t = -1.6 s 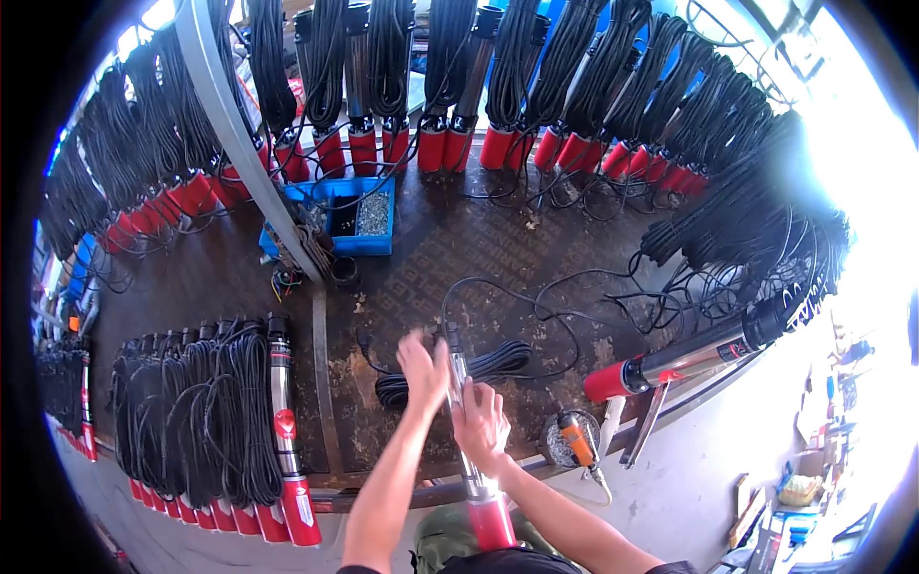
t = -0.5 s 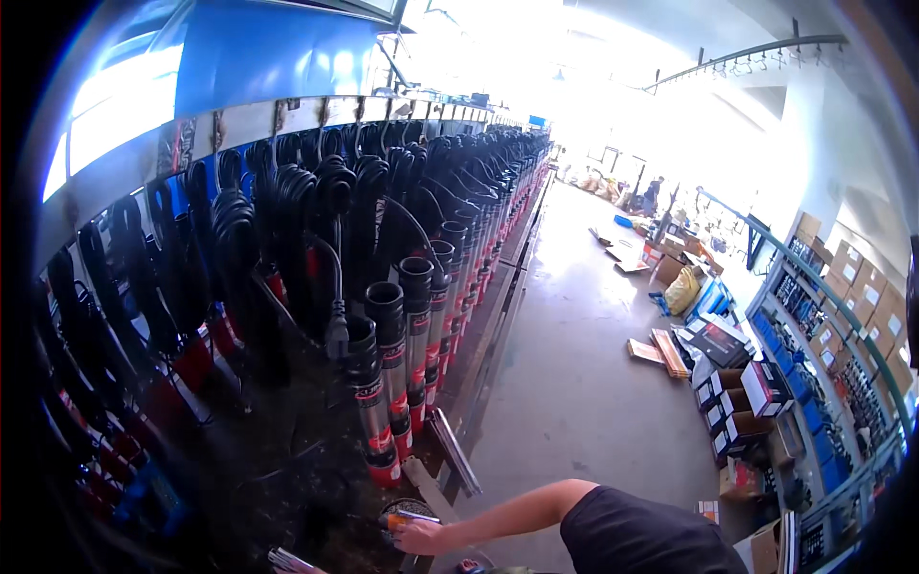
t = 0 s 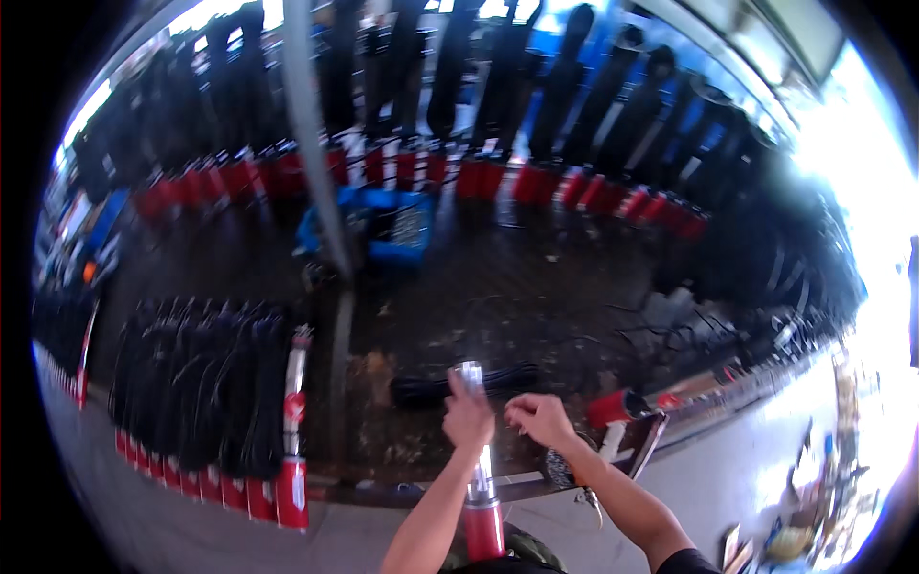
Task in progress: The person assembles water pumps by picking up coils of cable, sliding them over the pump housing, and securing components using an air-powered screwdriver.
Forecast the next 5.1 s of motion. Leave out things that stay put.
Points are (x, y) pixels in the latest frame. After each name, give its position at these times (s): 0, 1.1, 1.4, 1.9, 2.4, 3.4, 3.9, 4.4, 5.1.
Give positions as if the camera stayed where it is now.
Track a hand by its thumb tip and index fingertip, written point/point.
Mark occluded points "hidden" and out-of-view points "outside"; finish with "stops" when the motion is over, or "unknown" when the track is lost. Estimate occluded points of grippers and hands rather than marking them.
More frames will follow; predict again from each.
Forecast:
orange air-powered screwdriver: (575, 455) (575, 455) (575, 455) (575, 455) (575, 455) (575, 455) (573, 457) (600, 457) (557, 359)
right hand: (512, 411)/(509, 407) (478, 360)/(477, 358) (474, 364)/(476, 362) (497, 357)/(497, 353) (521, 322)/(532, 316) (471, 365)/(475, 357) (572, 441)/(556, 442) (591, 444)/(581, 438) (525, 343)/(533, 334)

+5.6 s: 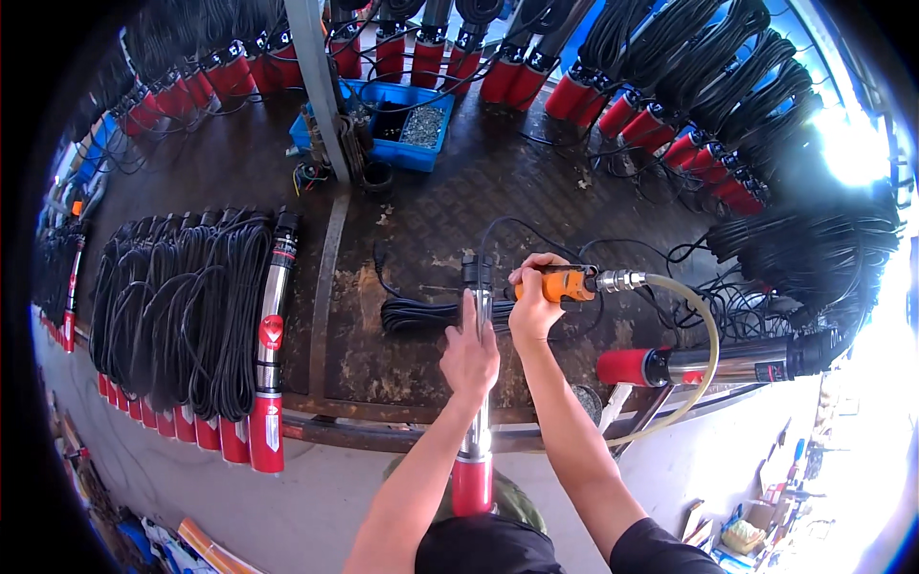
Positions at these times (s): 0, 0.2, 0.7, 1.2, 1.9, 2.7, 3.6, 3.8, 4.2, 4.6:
orange air-powered screwdriver: (564, 284) (568, 286) (566, 284) (561, 284) (570, 288) (540, 273) (535, 268) (549, 267) (672, 499) (682, 525)
left hand: (489, 326)/(464, 295) (489, 325)/(465, 294) (488, 325)/(466, 295) (488, 325)/(465, 294) (493, 326)/(471, 294) (501, 326)/(475, 297) (503, 323)/(465, 308) (502, 320)/(466, 305) (572, 384)/(571, 374) (572, 406)/(564, 408)
right hand: (526, 269)/(540, 258) (531, 268)/(546, 258) (533, 268)/(546, 258) (524, 267)/(535, 261) (533, 267)/(541, 256) (511, 263)/(514, 254) (507, 254)/(507, 251) (517, 252)/(521, 243) (640, 444)/(654, 441) (647, 481)/(662, 477)

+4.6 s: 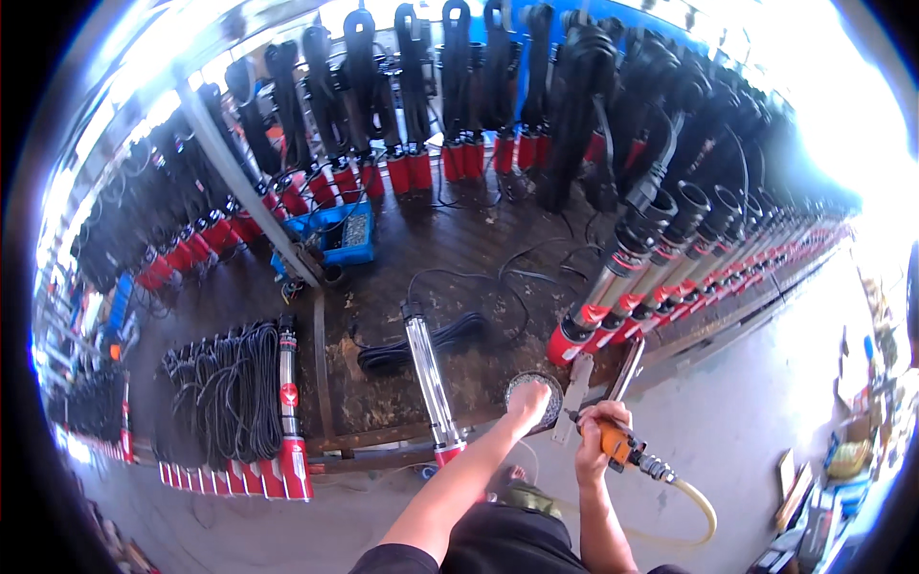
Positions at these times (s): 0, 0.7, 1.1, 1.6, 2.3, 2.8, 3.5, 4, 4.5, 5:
orange air-powered screwdriver: (617, 443) (609, 444) (599, 441) (600, 442) (585, 447) (546, 439) (496, 437) (499, 413) (498, 409) (520, 418)
left hand: (541, 395)/(536, 400) (534, 392)/(534, 393) (532, 386)/(532, 385) (529, 386)/(530, 383) (488, 415)/(493, 411) (456, 427)/(465, 432) (450, 433)/(452, 435) (440, 440)/(447, 436) (422, 438)/(429, 438) (447, 431)/(454, 434)
right hand: (589, 421)/(601, 411) (583, 425)/(595, 416) (569, 422)/(581, 413) (569, 421)/(581, 413) (550, 432)/(564, 418) (507, 434)/(517, 420) (464, 429)/(468, 419) (468, 410)/(472, 399) (467, 406)/(472, 398) (488, 414)/(494, 399)

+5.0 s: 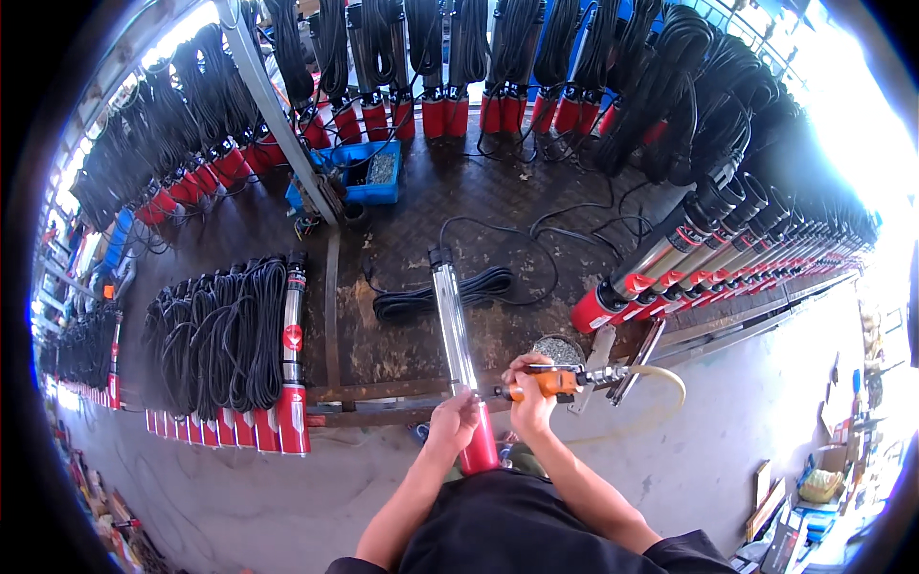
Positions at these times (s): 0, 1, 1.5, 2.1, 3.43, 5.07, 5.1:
steel water pump with red base: (458, 354) (465, 350) (465, 349) (467, 352) (344, 340) (316, 336) (316, 336)
coil of black power cable: (444, 294) (444, 294) (444, 294) (444, 294) (438, 298) (281, 326) (281, 326)
orange air-powered screwdriver: (549, 383) (540, 379) (530, 364) (522, 356) (556, 363) stops
left hand: (463, 389)/(469, 393) (474, 377)/(481, 386) (491, 384)/(462, 382) (489, 381)/(461, 379) (368, 381)/(334, 367) (342, 396)/(340, 388) (353, 400)/(352, 392)
right hand: (516, 375)/(524, 360) (508, 375)/(513, 360) (498, 361)/(503, 350) (490, 357)/(492, 350) (457, 325)/(454, 292) (353, 363)/(363, 326) (371, 360)/(383, 325)

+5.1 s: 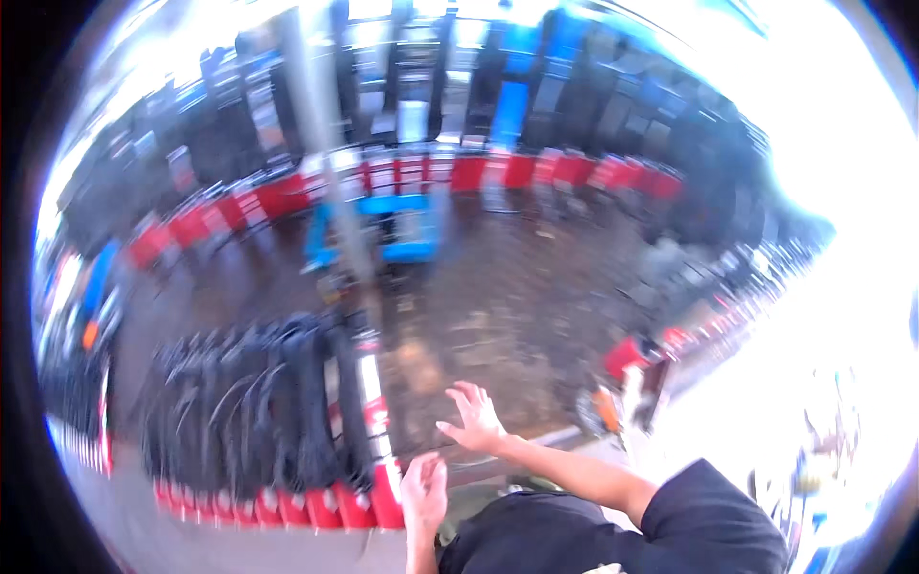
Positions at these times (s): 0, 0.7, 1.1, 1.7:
bunch of long shiny metal strips: (653, 395) (636, 398) (652, 408) (665, 417)
left hand: (441, 465)/(435, 457) (653, 412)/(643, 404) (678, 406)/(672, 414) (691, 397)/(690, 412)
right hand: (445, 423)/(455, 387) (634, 425)/(633, 430) (677, 435)/(666, 446) (697, 437)/(685, 448)

